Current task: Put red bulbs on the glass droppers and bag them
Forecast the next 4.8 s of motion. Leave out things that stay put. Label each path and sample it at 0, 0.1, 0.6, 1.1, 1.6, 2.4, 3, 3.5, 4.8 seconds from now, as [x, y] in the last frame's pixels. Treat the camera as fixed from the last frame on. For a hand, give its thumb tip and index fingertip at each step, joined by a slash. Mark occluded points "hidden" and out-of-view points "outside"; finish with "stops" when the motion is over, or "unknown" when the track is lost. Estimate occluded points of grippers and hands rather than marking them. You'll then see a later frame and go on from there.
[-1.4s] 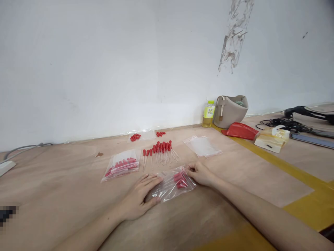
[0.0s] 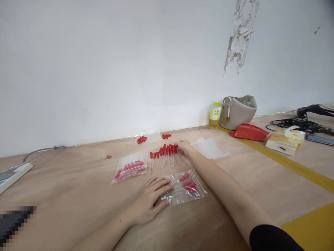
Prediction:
clear zip bag of droppers: [182, 188] [181, 188] [183, 188] [184, 188] [184, 187] [182, 187] [182, 186] [184, 192] [189, 155]
glass dropper with red bulb: hidden hidden [205, 164] [201, 167] [194, 173] [188, 178] [182, 180] [182, 183] hidden

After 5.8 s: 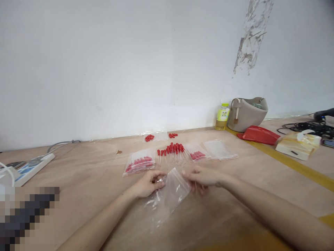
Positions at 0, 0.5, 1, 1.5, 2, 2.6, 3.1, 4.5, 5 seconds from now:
clear zip bag: [170, 195] [175, 191] [176, 188] [178, 184] [178, 183] [181, 182] stops
glass dropper with red bulb: hidden [184, 151] [193, 154] [196, 168] [188, 179] [179, 183] [180, 183] [181, 182] [182, 181]
glass dropper with red bulb: hidden hidden hidden hidden hidden hidden hidden [195, 167] [182, 176]
left hand: [169, 182]/[169, 175] [178, 216]/[182, 188] [167, 200]/[175, 183] [173, 200]/[178, 182] [172, 199]/[175, 179] [173, 191]/[178, 178] [168, 188]/[174, 182] [169, 191]/[174, 175] [169, 189]/[174, 174]
right hand: [181, 175]/[187, 186] [179, 145]/[182, 148] [196, 142]/[197, 140] [201, 158]/[203, 158] [196, 180]/[198, 176] [188, 178]/[189, 181] [194, 169]/[195, 169] [200, 159]/[202, 160] [192, 175]/[189, 172]

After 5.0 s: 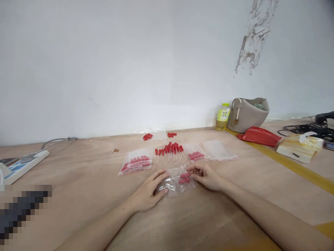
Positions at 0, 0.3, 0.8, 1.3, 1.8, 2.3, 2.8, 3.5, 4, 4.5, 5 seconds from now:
glass dropper with red bulb: hidden hidden [183, 152] [183, 152] [190, 149] [200, 162] [187, 173] [179, 180] stops
left hand: [166, 190]/[171, 174] [166, 191]/[171, 180] [166, 191]/[172, 180] [162, 187]/[172, 182] [163, 188]/[172, 181] [164, 189]/[167, 186] [165, 189]/[169, 178] [166, 190]/[170, 179] stops
right hand: [190, 176]/[187, 172] [194, 175]/[191, 176] [191, 169]/[193, 168] [187, 153]/[187, 151] [190, 150]/[190, 143] [200, 160]/[206, 155] [190, 171]/[193, 174] [188, 176]/[192, 181] [191, 161]/[192, 162] unknown

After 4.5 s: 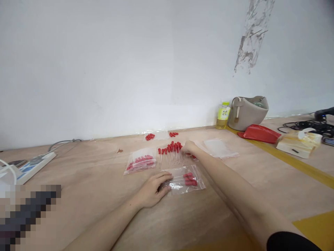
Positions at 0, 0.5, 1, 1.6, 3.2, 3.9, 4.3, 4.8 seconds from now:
glass dropper with red bulb: hidden [193, 147] [208, 159] [194, 168] [179, 172] stops
glass dropper with red bulb: hidden [185, 151] [185, 151] [185, 151] [190, 145] [201, 161] [196, 166] [192, 170]

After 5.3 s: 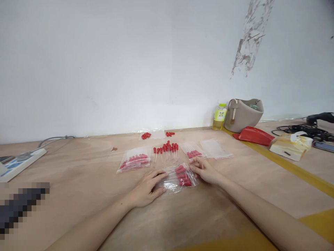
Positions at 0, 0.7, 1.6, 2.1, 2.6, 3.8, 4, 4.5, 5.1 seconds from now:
clear zip bag: [177, 178] [178, 177] [198, 151] [194, 151] [194, 151] [188, 150] [193, 150] [196, 149] [196, 149]
clear zip bag: [215, 149] [215, 149] [215, 149] [215, 149] [215, 149] [175, 174] [174, 174] [173, 176] [174, 181]
glass dropper with red bulb: hidden hidden hidden hidden hidden hidden hidden [180, 149] [188, 149]
left hand: [165, 189]/[171, 175] [165, 189]/[170, 175] [164, 187]/[167, 168] [164, 187]/[168, 172] [164, 187]/[169, 175] [166, 190]/[173, 181] [166, 190]/[172, 181] [165, 193]/[172, 180] [165, 192]/[173, 183]
right hand: [189, 166]/[191, 164] [188, 165]/[189, 163] [205, 150]/[207, 150] [221, 149]/[227, 148] [223, 150]/[227, 153] [188, 150]/[191, 145] [193, 148]/[196, 145] [178, 148]/[180, 146] [188, 147]/[189, 137]

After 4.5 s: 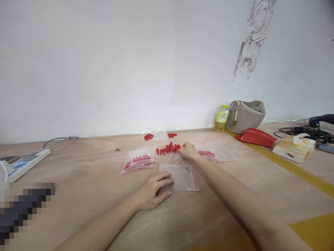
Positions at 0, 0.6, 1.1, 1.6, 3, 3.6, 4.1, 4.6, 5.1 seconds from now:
glass dropper with red bulb: [183, 151] [191, 150] [199, 162] [190, 177] [182, 185] stops
glass dropper with red bulb: hidden [184, 152] [184, 152] [184, 152] [184, 153] [203, 163] [204, 161] [188, 177] [181, 181]
right hand: [181, 149]/[182, 148] [191, 149]/[192, 138] [197, 158]/[203, 153] [200, 176]/[198, 172] [184, 150]/[188, 139] [202, 159]/[207, 153] [207, 157]/[209, 157] [195, 178]/[195, 174] [191, 174]/[187, 175]

